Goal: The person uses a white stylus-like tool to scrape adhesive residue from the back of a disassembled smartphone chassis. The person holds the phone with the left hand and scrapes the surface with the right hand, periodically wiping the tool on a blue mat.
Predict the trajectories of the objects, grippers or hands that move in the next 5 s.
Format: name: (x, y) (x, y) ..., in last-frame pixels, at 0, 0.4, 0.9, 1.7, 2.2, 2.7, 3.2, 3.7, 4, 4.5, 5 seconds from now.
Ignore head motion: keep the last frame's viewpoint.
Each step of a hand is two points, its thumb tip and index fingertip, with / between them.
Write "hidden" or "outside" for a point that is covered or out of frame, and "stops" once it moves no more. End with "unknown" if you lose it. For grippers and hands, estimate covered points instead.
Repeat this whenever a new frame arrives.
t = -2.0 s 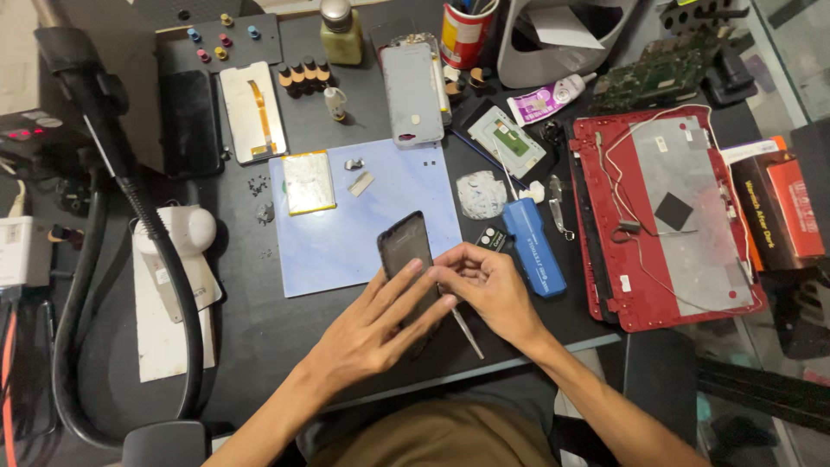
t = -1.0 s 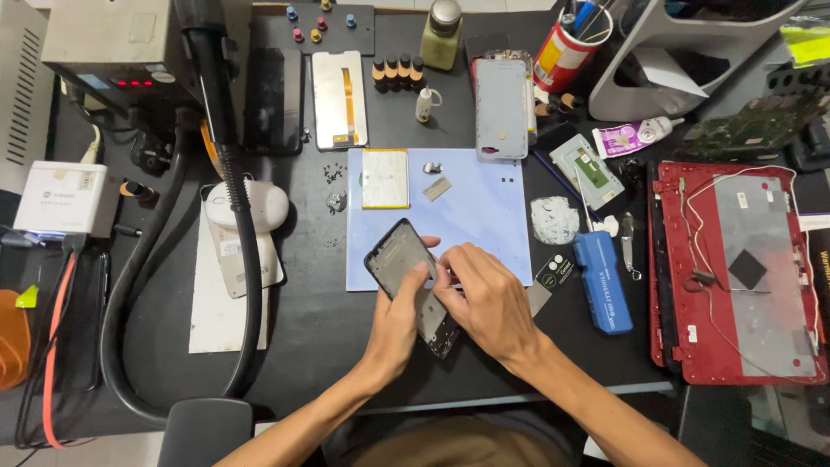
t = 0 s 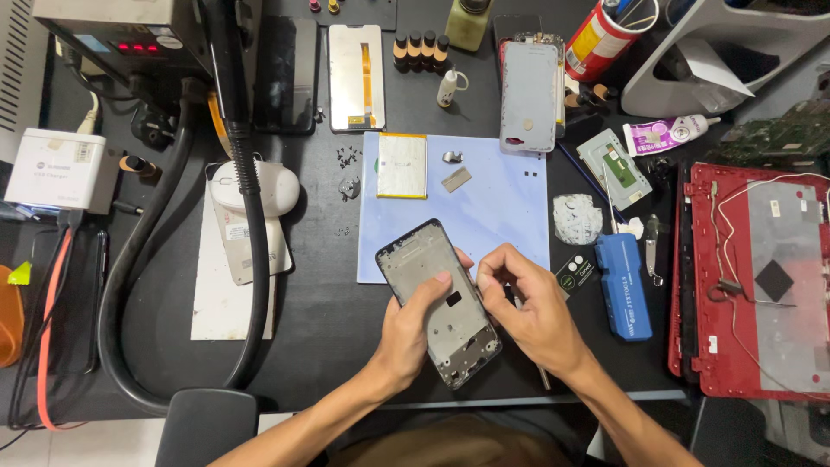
smartphone chassis with gray metal plate: (440, 304) (436, 302) (434, 299) (432, 290) (429, 290) (428, 292) (432, 301) (436, 303) (440, 307) stops
left hand: (440, 276)/(462, 263) (440, 272)/(465, 262) (437, 269)/(461, 259) (436, 263)/(456, 254) (436, 264)/(456, 255) (435, 265)/(455, 256) (440, 274)/(466, 265) (438, 290)/(467, 246) (443, 295)/(469, 252) (445, 300)/(466, 261) (442, 298)/(468, 263)
right hand: (481, 283)/(485, 287) (487, 288)/(491, 292) (495, 290)/(500, 292) (500, 289)/(498, 291) (516, 298)/(517, 300) (543, 282)/(562, 282) (530, 237)/(526, 229) (490, 283)/(485, 271) (473, 290)/(474, 282) (466, 297)/(477, 288) (472, 302)/(481, 290)

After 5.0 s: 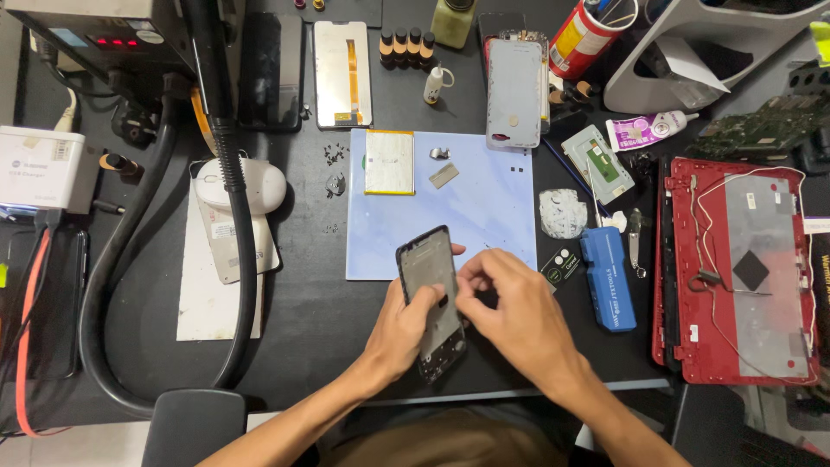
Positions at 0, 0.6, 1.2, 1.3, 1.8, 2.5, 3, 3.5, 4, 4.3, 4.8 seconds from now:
smartphone chassis with gray metal plate: (432, 304) (443, 312) (450, 307) (448, 306) (440, 303) stops
white-silver stylus-like scraper: hidden (518, 331) (561, 307) (540, 314) (499, 343) (501, 349) (510, 355) (523, 359) (502, 347) stops
left hand: (432, 290)/(458, 254) (446, 290)/(486, 257) (451, 281)/(458, 276) (453, 287)/(460, 288) (449, 285)/(454, 296) stops
right hand: (462, 293)/(471, 281) (504, 316)/(514, 299) (533, 280)/(523, 287) (511, 291)/(509, 277) (473, 320)/(479, 305) (480, 337)/(478, 321) (479, 333)/(493, 319) (500, 333)/(507, 322) (473, 330)/(481, 317) (478, 324)/(486, 313) (479, 324)/(487, 313)

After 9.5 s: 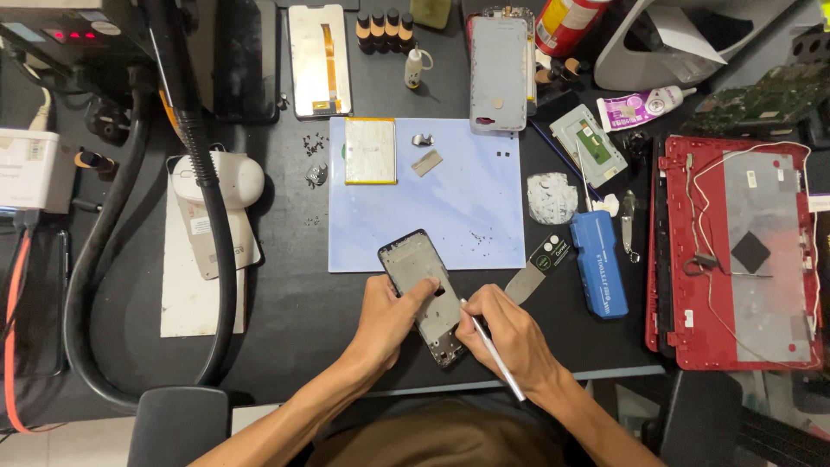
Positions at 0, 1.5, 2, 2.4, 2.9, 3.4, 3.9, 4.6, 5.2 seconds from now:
white-silver stylus-like scraper: (488, 341) (492, 338) (488, 333) (488, 331) (490, 326) (494, 338) (494, 338) (486, 327) (485, 324)
right hand: (461, 317)/(473, 310) (464, 313)/(471, 302) (463, 306)/(471, 295) (464, 306)/(470, 294) (463, 302)/(470, 290) (465, 311)/(473, 301) (465, 312)/(473, 301) (461, 302)/(468, 293) (461, 299)/(468, 291)

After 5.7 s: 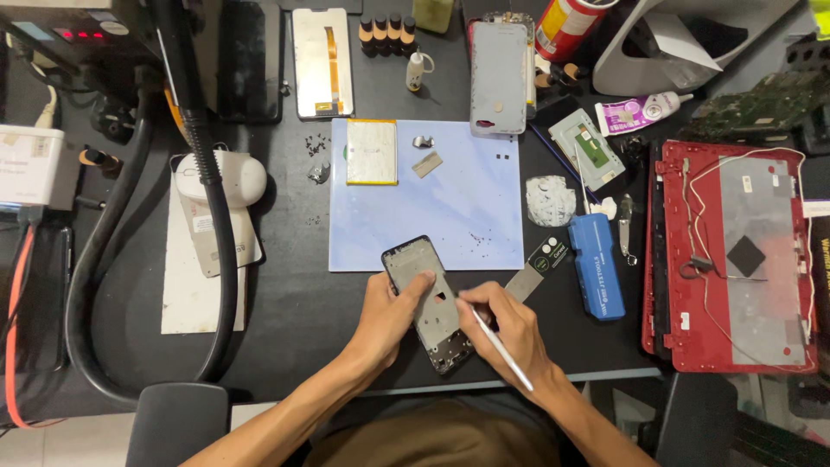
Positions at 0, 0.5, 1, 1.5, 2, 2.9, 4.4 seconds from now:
white-silver stylus-like scraper: (492, 336) (486, 340) (485, 338) (481, 330) (484, 320) (487, 337) (486, 334)

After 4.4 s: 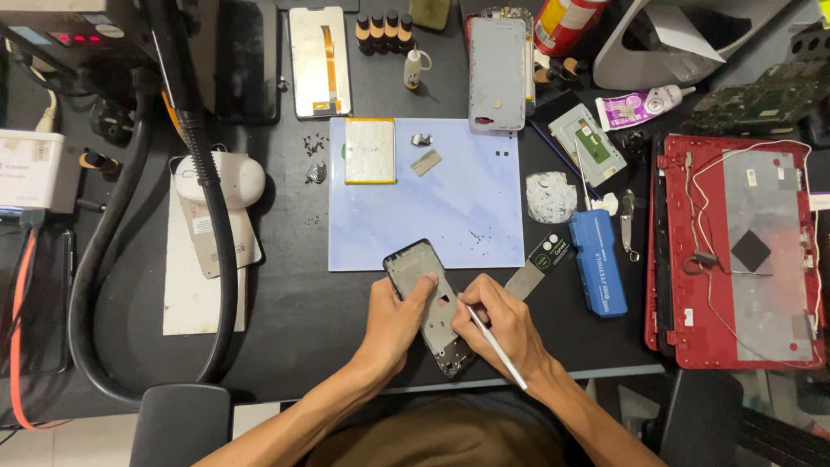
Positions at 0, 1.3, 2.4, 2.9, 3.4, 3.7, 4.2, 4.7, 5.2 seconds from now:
smartphone chassis with gray metal plate: (431, 309) (433, 310) (438, 319) (435, 319) (438, 319) (437, 317) (436, 318) (436, 317) (454, 346)
white-silver stylus-like scraper: (486, 333) (473, 315) (485, 334) (490, 342) (485, 336) (486, 335) (488, 342) (484, 333) (496, 288)
left hand: (430, 276)/(438, 285) (432, 278)/(442, 286) (439, 287)/(447, 301) (438, 287)/(446, 299) (439, 288)/(447, 300) (439, 286)/(448, 299) (438, 286)/(447, 298) (439, 285)/(447, 298) (451, 312)/(461, 323)
right hand: (456, 308)/(467, 301) (449, 292)/(455, 282) (457, 307)/(466, 300) (463, 313)/(471, 309) (457, 310)/(467, 305) (460, 310)/(468, 303) (461, 314)/(470, 306) (458, 309)/(466, 299) (472, 266)/(481, 261)

